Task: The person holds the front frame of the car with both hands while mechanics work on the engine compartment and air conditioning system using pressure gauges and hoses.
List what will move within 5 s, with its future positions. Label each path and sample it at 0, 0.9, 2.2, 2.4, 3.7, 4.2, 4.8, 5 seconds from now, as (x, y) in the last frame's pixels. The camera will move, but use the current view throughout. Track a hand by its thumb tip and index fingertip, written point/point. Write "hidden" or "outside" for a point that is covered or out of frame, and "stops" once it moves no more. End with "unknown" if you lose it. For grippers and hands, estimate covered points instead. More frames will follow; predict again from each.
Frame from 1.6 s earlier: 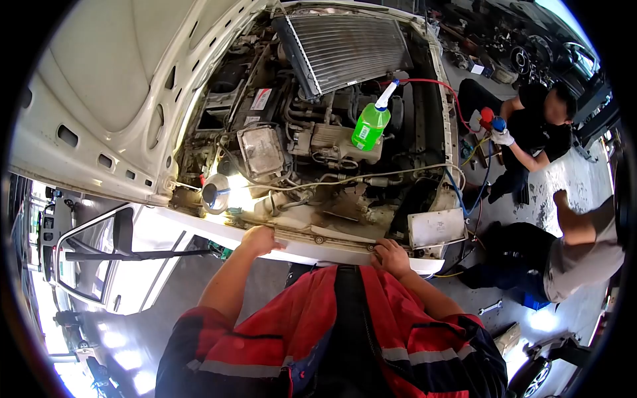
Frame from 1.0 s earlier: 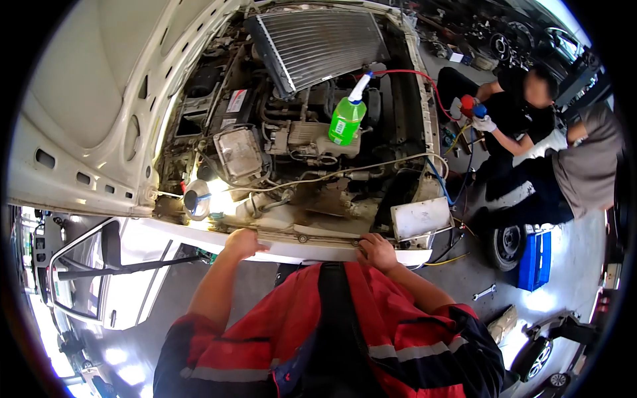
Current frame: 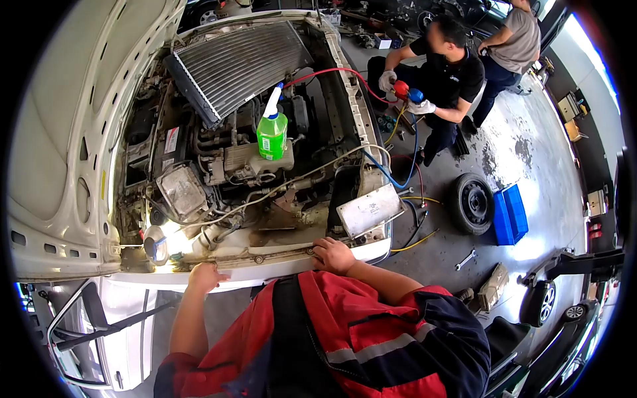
left hand: (229, 279)/(217, 283) (229, 278)/(218, 282) (207, 272)/(203, 262) (208, 273)/(203, 264) (217, 273)/(218, 265) stops
right hand: (315, 260)/(317, 253) (319, 261)/(321, 254) (302, 278)/(314, 257) stops

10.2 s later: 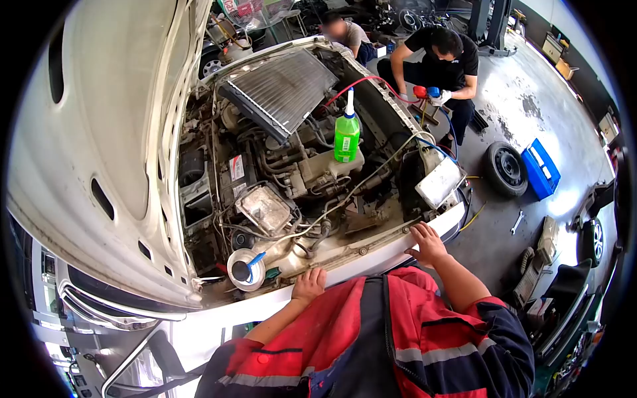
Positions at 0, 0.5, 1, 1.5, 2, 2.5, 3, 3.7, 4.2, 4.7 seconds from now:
left hand: (325, 282)/(322, 270) (335, 287)/(324, 269) (369, 266)/(356, 254) (357, 267)/(356, 274) (362, 257)/(360, 269) stops
right hand: (409, 252)/(413, 227) (410, 250)/(414, 230) (432, 230)/(431, 224) (439, 221)/(443, 225) (440, 212)/(449, 222) stops

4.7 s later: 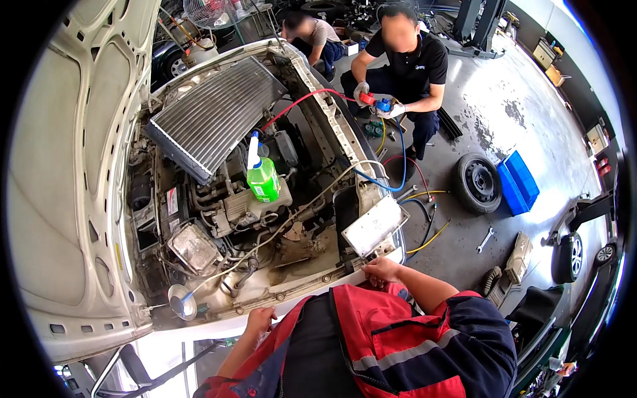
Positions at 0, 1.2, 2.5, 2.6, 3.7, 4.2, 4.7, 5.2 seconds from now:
left hand: (273, 307)/(275, 317) (256, 307)/(257, 297) outside unknown

